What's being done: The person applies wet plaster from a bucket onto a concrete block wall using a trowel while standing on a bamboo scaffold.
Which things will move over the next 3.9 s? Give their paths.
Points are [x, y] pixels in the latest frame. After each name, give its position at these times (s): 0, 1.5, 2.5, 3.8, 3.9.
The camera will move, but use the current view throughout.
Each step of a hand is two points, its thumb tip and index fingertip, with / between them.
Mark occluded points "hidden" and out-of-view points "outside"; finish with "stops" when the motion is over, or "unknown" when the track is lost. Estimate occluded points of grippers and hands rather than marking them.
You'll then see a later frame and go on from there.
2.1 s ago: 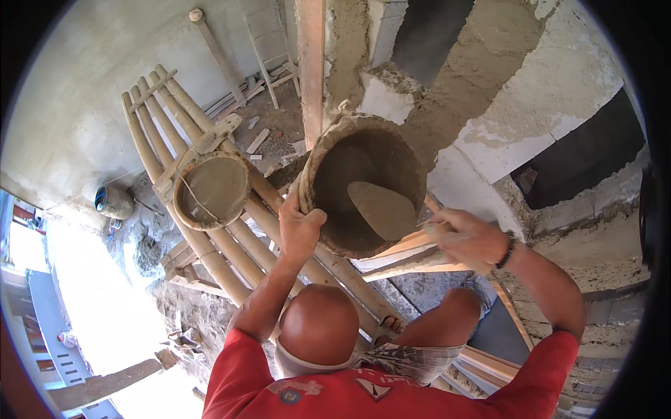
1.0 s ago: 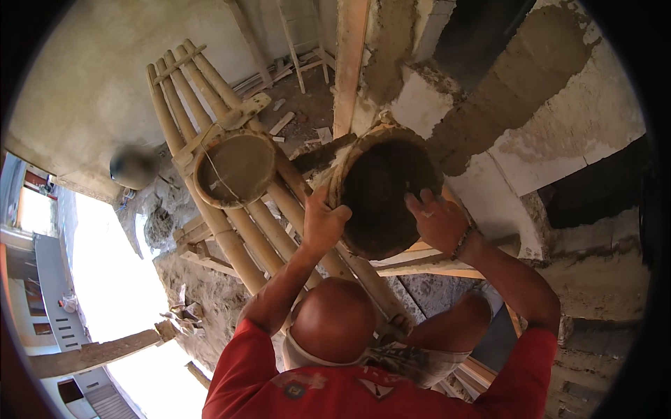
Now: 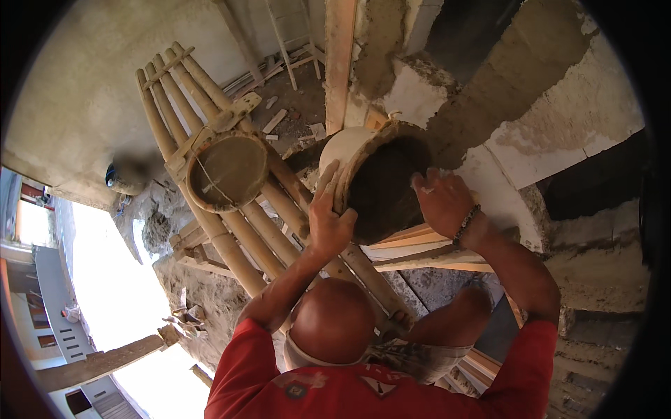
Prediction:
mortar-coated plaster bucket: [380, 182] [383, 164] [359, 197] [395, 186] [393, 187]
wooden-handled trowel: [415, 180] [568, 163] [414, 242] [406, 210] [402, 210]
left hand: [348, 210]/[344, 170] [338, 189]/[337, 151] [320, 225]/[316, 192] [356, 203]/[352, 165] [354, 205]/[349, 164]
right hand: [422, 198]/[423, 188] [618, 231]/[614, 169] [427, 256]/[425, 247] [413, 228]/[406, 213] [413, 234]/[406, 221]

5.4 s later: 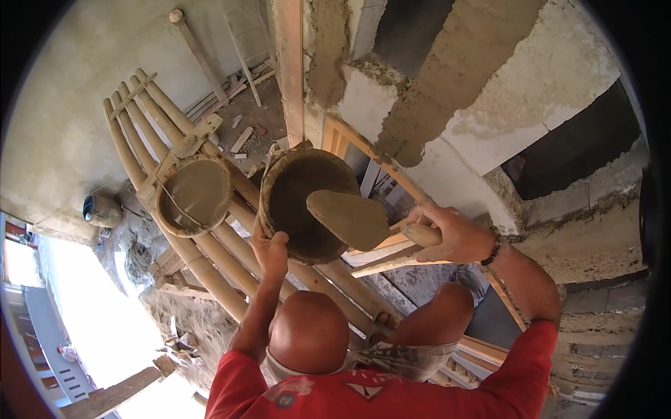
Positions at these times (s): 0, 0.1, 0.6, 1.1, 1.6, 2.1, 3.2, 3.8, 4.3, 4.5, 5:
mortar-coated plaster bucket: [309, 205] [307, 212] [297, 229] [287, 251] [286, 254] [287, 252] [284, 248] [281, 232] [281, 233] [280, 232] [277, 229]
wooden-handled trowel: [375, 225] [375, 243] [438, 187] [299, 187] [219, 155] [216, 167] [210, 198] [210, 192] [214, 182] [237, 178] [307, 228]
left hand: [283, 235]/[274, 208] [280, 241]/[271, 214] [276, 255]/[269, 235] [271, 280]/[259, 261] [265, 279]/[248, 265] [268, 276]/[251, 264] [269, 274]/[257, 256] [262, 258]/[253, 242] [262, 256]/[253, 238] [261, 257]/[250, 237] [256, 255]/[247, 235]
right hand: [419, 257]/[409, 224] [428, 259]/[414, 228] [460, 212]/[454, 194] [329, 201]/[322, 182] [236, 155]/[235, 151] [229, 164]/[233, 162] [217, 206]/[219, 198] [221, 197]/[219, 188] [228, 191]/[228, 183] [255, 186]/[253, 177] [327, 231]/[318, 220]

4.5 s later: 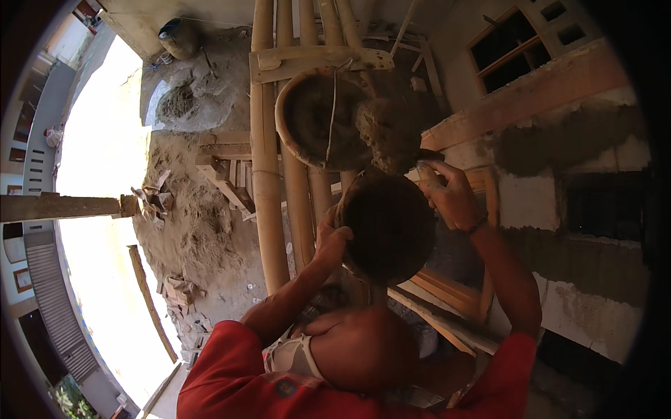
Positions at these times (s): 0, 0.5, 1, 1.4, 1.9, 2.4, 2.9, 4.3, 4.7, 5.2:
wooden-handled trowel: [407, 155] [409, 245] [419, 229] [397, 96] [369, 95] [349, 134] [358, 136] [409, 242] [408, 134] [365, 144]
right hand: [421, 184]/[420, 169] [424, 264]/[423, 247] [439, 262]/[434, 241] [421, 117]/[414, 105] [374, 120]/[373, 117] [354, 148]/[350, 140] [363, 149]/[363, 138] [429, 264]/[420, 246] [431, 157]/[428, 141] [367, 151]/[364, 149]

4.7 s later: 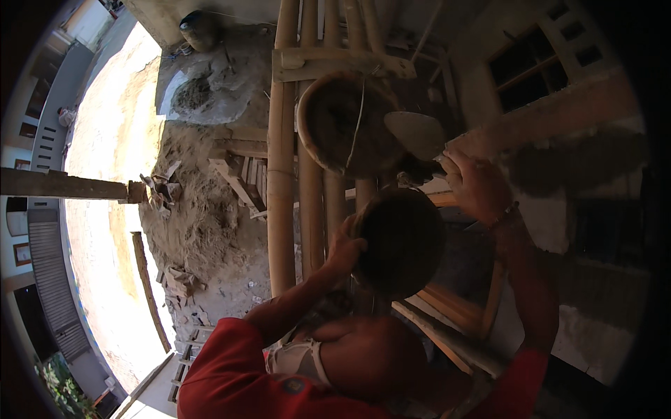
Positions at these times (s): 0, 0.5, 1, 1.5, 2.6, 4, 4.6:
mortar-coated plaster bucket: [397, 242] [397, 243] [398, 246] [397, 244] [397, 244] [394, 242] [411, 251]
wooden-handled trowel: [430, 147] [385, 153] [364, 152] [366, 154] [441, 181] [420, 259] [425, 269]
left hand: [364, 245]/[364, 216] [364, 245]/[358, 218] [370, 248]/[360, 216] [347, 196]/[313, 169] [358, 241]/[342, 211] [352, 248]/[356, 239] [366, 263]/[369, 255]
right hand: [451, 172]/[449, 156] [386, 160]/[383, 157] [369, 159]/[365, 153] [372, 161]/[367, 153] [465, 213]/[456, 189] [425, 280]/[429, 274] [429, 289]/[430, 286]

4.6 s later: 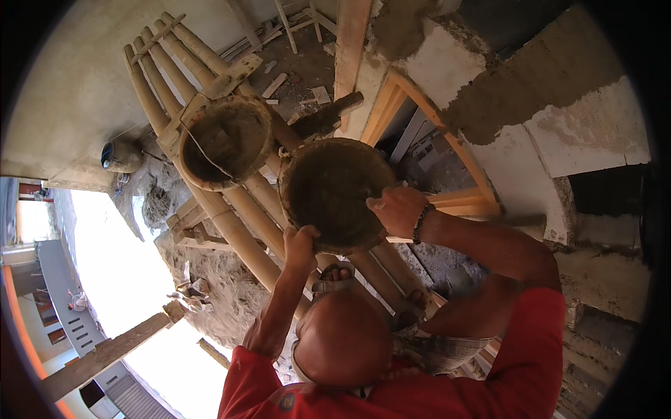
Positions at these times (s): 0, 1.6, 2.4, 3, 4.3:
mortar-coated plaster bucket: [339, 195] [586, 308] [593, 371] [603, 366] hidden
wooden-handled trowel: [365, 199] hidden outside outside outside
left hand: [316, 233]/[316, 224] [529, 336]/[517, 283] [577, 391]/[581, 363] [578, 391]/[598, 363] unknown

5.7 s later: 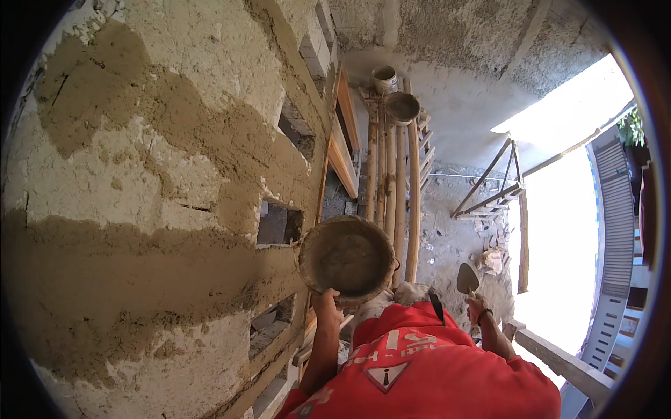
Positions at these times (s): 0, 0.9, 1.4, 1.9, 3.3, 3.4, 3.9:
mortar-coated plaster bucket: [346, 260] [347, 205] [357, 157] [362, 124] [375, 137] stops
wooden-handled trowel: [470, 287] [471, 221] [467, 163] [440, 100] [385, 136] stops
left hand: [335, 291]/[330, 285] [338, 233]/[332, 231] [351, 176]/[342, 180] [357, 140]/[351, 144] [371, 149]/[367, 147] stops
right hand: [466, 299]/[467, 298] [470, 234]/[472, 233] [469, 170]/[471, 173] [445, 104]/[447, 108] [391, 75]/[396, 76] [392, 74]/[397, 76] [391, 87]/[396, 80]

